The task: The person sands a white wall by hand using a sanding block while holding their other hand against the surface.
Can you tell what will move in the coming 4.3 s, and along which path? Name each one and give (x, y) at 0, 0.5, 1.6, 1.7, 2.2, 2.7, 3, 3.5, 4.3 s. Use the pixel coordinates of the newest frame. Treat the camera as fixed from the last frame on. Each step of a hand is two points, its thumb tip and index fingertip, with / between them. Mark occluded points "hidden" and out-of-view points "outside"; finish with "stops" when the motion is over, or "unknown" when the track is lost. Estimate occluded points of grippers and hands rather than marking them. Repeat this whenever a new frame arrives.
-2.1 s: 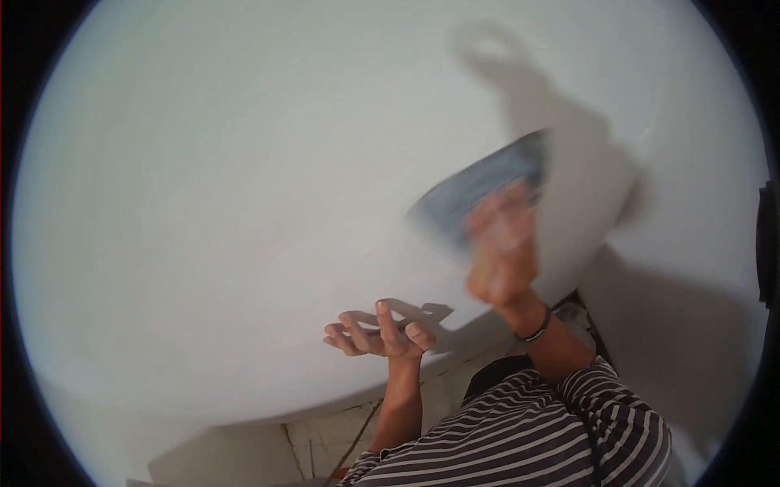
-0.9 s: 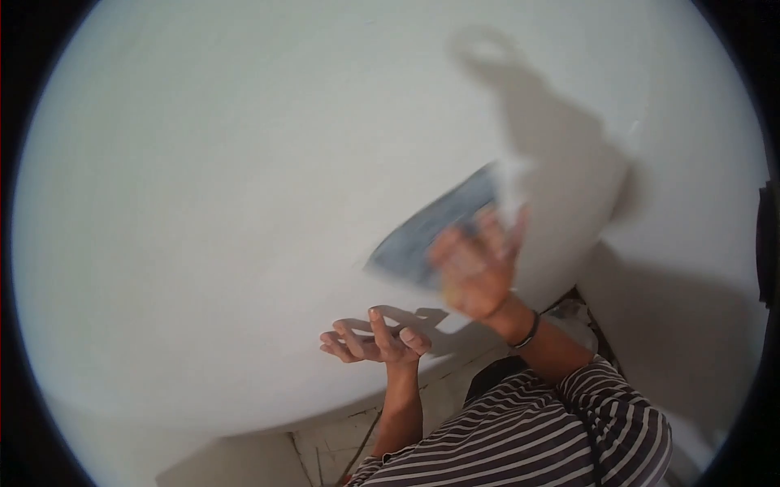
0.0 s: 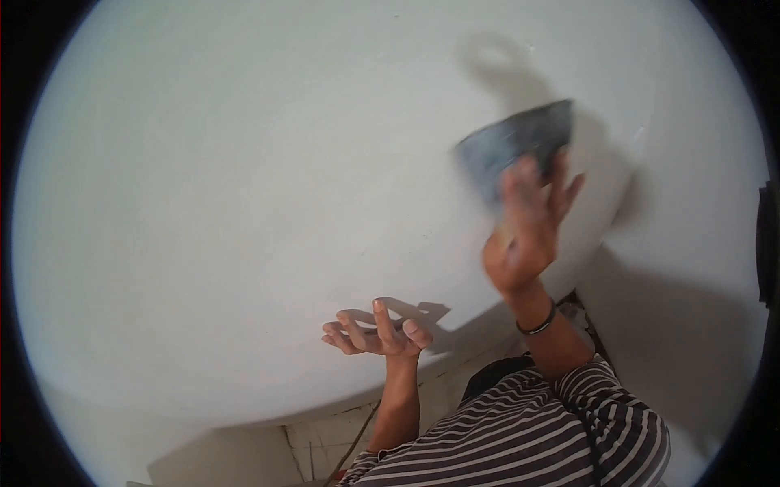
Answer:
blue-gray sanding block: (517, 156) (521, 183) (496, 168) (453, 214) (418, 264) (424, 257) (429, 252) (399, 286) (403, 264)
right hand: (512, 208)/(506, 170) (510, 261)/(518, 212) (462, 211)/(455, 177) (436, 251)/(415, 227) (428, 289)/(406, 265) (442, 280)/(413, 261) (444, 279)/(418, 256) (418, 312)/(394, 293) (424, 276)/(404, 259)

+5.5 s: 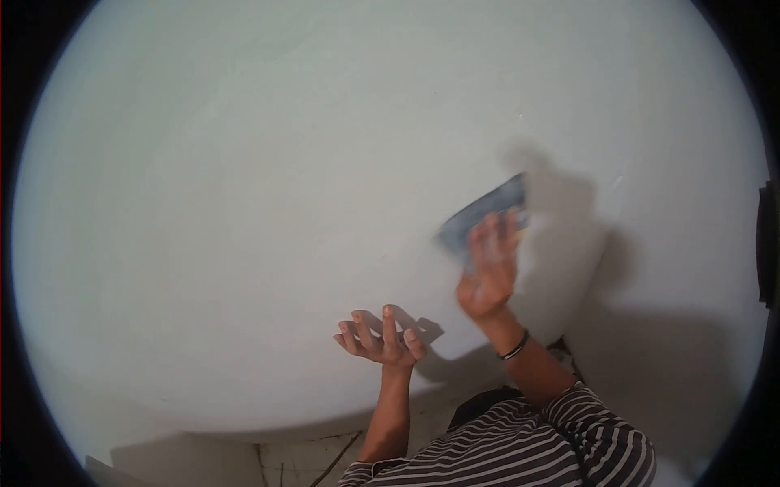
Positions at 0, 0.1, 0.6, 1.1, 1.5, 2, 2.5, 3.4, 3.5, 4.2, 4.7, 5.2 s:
blue-gray sanding block: (485, 222) (431, 274) (429, 306) (434, 303) (447, 287) (484, 238) (489, 245) (491, 190) (428, 246) (544, 217) (504, 238) (479, 267)
left hand: (406, 332)/(382, 306) (405, 331)/(383, 307) (392, 362)/(360, 334) (406, 316)/(406, 305) (351, 352)/(349, 329) (300, 330)/(268, 310) (305, 328)/(287, 306) (311, 326)/(281, 307) (308, 326)/(278, 307) (310, 327)/(274, 307) (308, 326)/(269, 309) (315, 325)/(279, 309)
right hand: (474, 259)/(466, 231) (446, 298)/(425, 278) (441, 331)/(420, 312) (435, 335)/(421, 316) (430, 313)/(420, 277) (471, 244)/(478, 205) (464, 244)/(490, 205) (471, 213)/(483, 169) (411, 286)/(401, 254) (500, 243)/(521, 202) (476, 263)/(485, 228) (480, 289)/(482, 257)

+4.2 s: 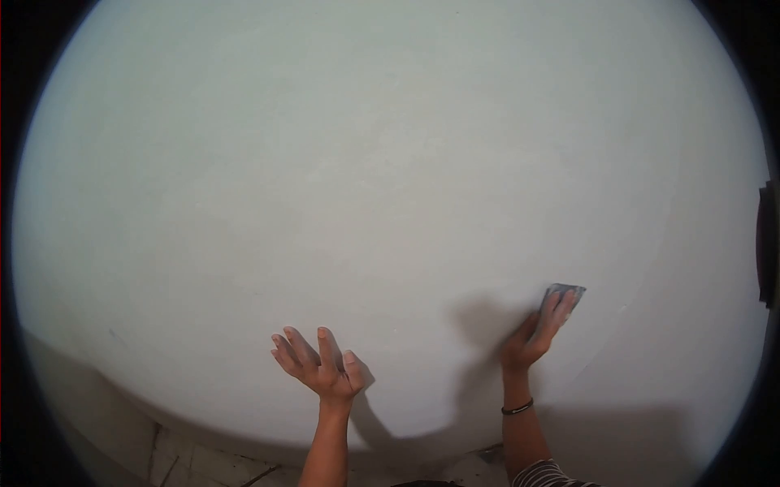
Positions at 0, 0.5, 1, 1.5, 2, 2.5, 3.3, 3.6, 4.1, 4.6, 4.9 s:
blue-gray sanding block: (558, 306) (530, 315) (501, 336) (564, 310) (572, 303) (558, 305) (560, 309) (574, 319) (574, 310) (527, 322) (544, 310)
left hand: (341, 356)/(320, 325) (345, 354)/(321, 325) (346, 356)/(323, 328) (344, 357)/(321, 328) (344, 356)/(323, 328) (345, 356)/(323, 329) (345, 356)/(322, 329) (368, 355)/(342, 323) (357, 355)/(330, 318) stops
right hand: (525, 319)/(544, 294) (505, 331)/(520, 306) (496, 354)/(505, 329) (557, 329)/(572, 307) (554, 317)/(572, 292) (534, 322)/(548, 298) (540, 325)/(554, 300) (549, 342)/(561, 314) (546, 336)/(554, 304) (510, 346)/(509, 322) (514, 332)/(519, 306)

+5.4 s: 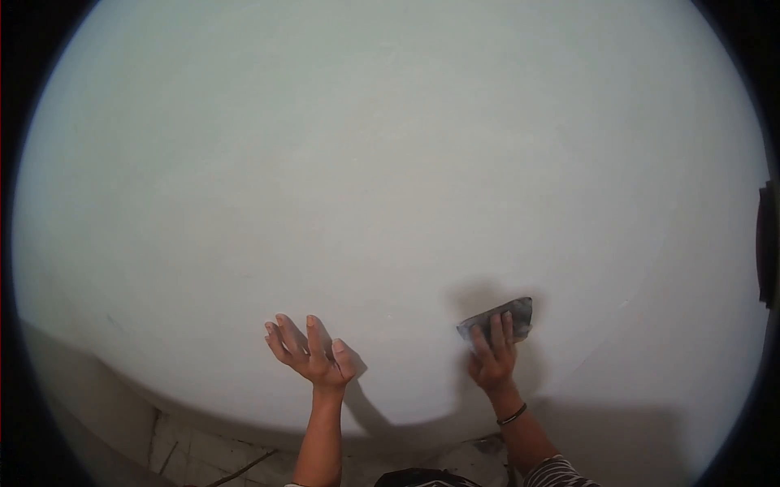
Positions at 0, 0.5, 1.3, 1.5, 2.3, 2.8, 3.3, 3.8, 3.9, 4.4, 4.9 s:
blue-gray sanding block: (497, 324) (502, 318) (476, 327) (520, 315) (549, 312) (489, 329) (470, 333) (502, 313) (559, 297) (586, 277) (547, 307)
right hand: (481, 347)/(479, 323) (486, 335)/(487, 315) (463, 349)/(464, 326) (494, 329)/(504, 306) (520, 320)/(539, 301) (467, 352)/(471, 330) (459, 355)/(458, 335) (479, 339)/(484, 314) (537, 310)/(551, 287) (563, 287)/(580, 264) (517, 323)/(532, 300)

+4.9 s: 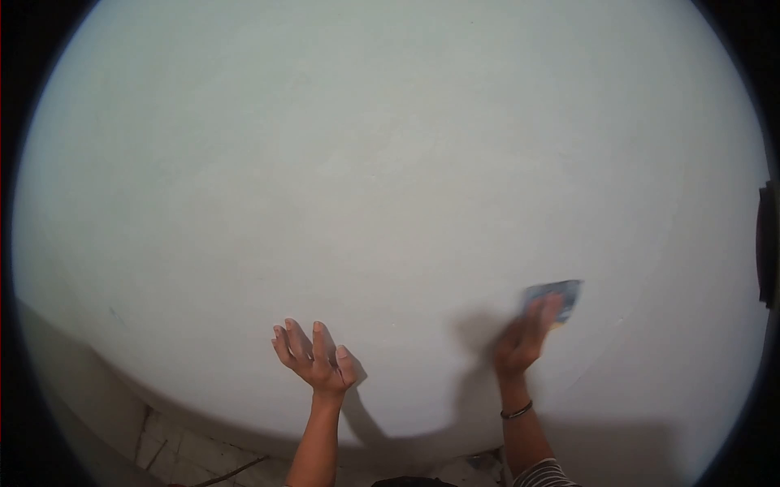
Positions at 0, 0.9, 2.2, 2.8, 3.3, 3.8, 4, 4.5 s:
blue-gray sanding block: (550, 303) (512, 326) (432, 340) (475, 330) (506, 320) (425, 333) (468, 313) (510, 274)
right hand: (521, 321)/(535, 298) (485, 351)/(493, 331) (423, 366)/(418, 346) (449, 354)/(456, 330) (470, 333)/(488, 312) (410, 353)/(394, 338) (446, 329)/(444, 308) (467, 292)/(478, 266)

